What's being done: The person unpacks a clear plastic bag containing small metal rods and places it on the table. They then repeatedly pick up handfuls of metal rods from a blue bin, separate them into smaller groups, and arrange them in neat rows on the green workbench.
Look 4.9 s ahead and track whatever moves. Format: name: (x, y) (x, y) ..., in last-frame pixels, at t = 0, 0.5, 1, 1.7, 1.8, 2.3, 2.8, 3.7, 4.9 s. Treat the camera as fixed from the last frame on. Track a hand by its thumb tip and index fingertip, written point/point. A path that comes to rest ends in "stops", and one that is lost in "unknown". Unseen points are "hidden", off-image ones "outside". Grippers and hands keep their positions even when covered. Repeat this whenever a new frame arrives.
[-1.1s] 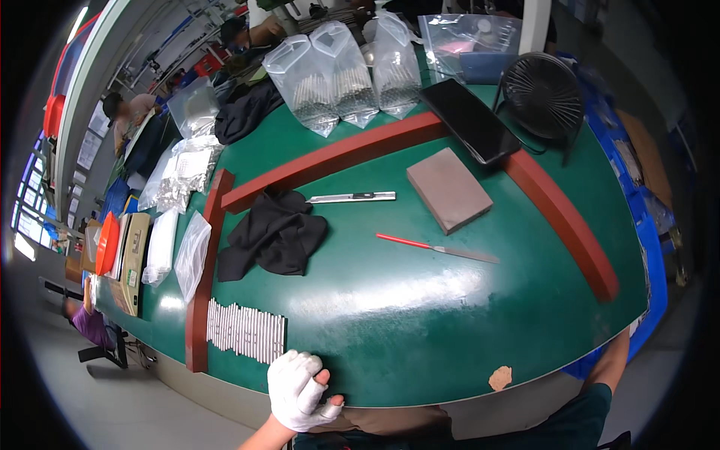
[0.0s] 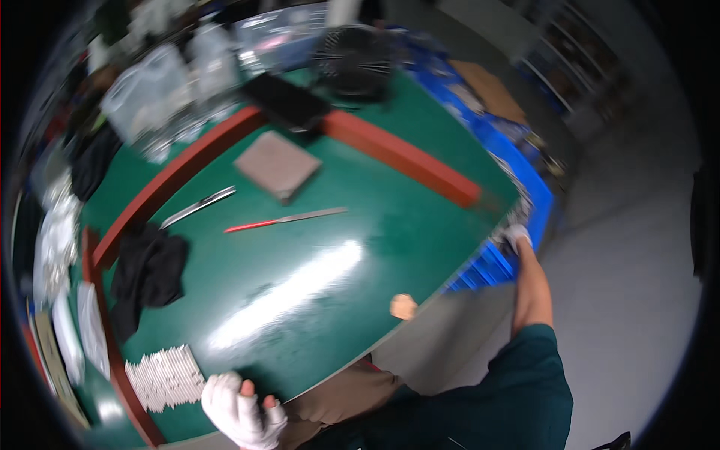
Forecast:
bundle of metal rods: hidden (523, 222) (491, 194) (225, 289) (227, 297) (237, 309) (237, 323) (238, 313) (179, 316)
left hand: (268, 397)/(246, 379) (249, 391)/(233, 376) (251, 381)/(210, 322) (183, 304)/(199, 252) (189, 306)/(201, 256) (174, 343)/(156, 287) (169, 348)/(171, 276) (192, 321)/(193, 283) (203, 327)/(213, 310)
right hand: (500, 232)/(506, 235) (509, 222)/(510, 228) (464, 205)/(466, 203) (212, 295)/(208, 252) (216, 299)/(208, 259) (223, 312)/(203, 271) (224, 331)/(206, 304) (224, 324)/(213, 312) (188, 308)/(188, 303)

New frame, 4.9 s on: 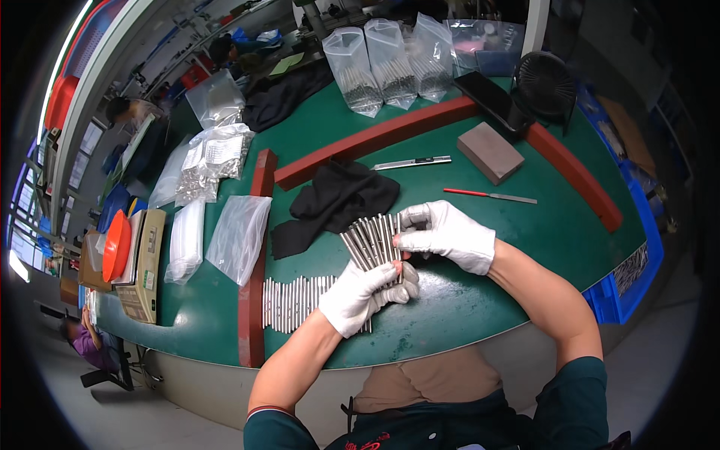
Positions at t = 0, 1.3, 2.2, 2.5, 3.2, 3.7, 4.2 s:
bundle of metal rods: (375, 247) (316, 222) (375, 249) (370, 249) (370, 250) (376, 251) (381, 256)
single metal rod: hidden hidden (398, 242) (402, 251) (392, 310) stops
left hand: (399, 263)/(407, 252) (335, 225)/(343, 212) (399, 265)/(402, 245) (394, 262)/(398, 250) (395, 269)/(398, 252) (396, 265)/(403, 250) (403, 272)/(412, 253)
right hand: (395, 241)/(388, 239) (405, 314)/(391, 308) (399, 242)/(390, 232) (409, 216)/(407, 220) (395, 235)/(395, 224) (402, 237)/(393, 231) (398, 243)/(395, 238)

